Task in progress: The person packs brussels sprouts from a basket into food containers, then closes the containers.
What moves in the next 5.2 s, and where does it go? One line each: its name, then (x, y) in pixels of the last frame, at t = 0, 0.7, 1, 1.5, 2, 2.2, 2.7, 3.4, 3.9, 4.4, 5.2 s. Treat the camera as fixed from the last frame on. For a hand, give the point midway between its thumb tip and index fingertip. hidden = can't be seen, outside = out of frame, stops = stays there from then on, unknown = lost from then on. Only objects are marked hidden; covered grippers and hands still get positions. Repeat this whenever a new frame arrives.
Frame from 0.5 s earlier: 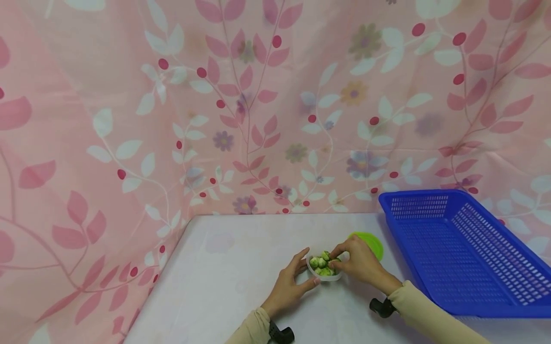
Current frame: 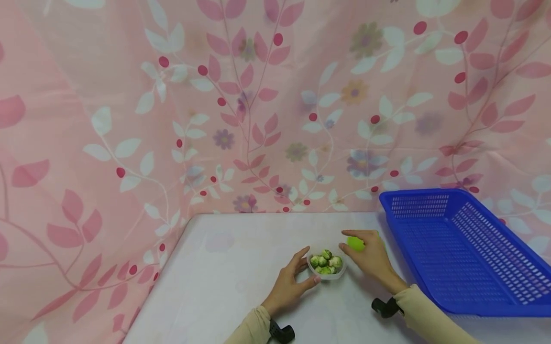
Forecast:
green plastic lid: (361, 245) (363, 244) (362, 246) (361, 246) (359, 246) (357, 245) (355, 240) (335, 254) (328, 256) stops
right hand: (340, 241) (366, 244) (364, 251) (365, 250) (362, 249) (360, 247) (360, 241) (339, 252) (331, 257) (340, 245) (333, 250)

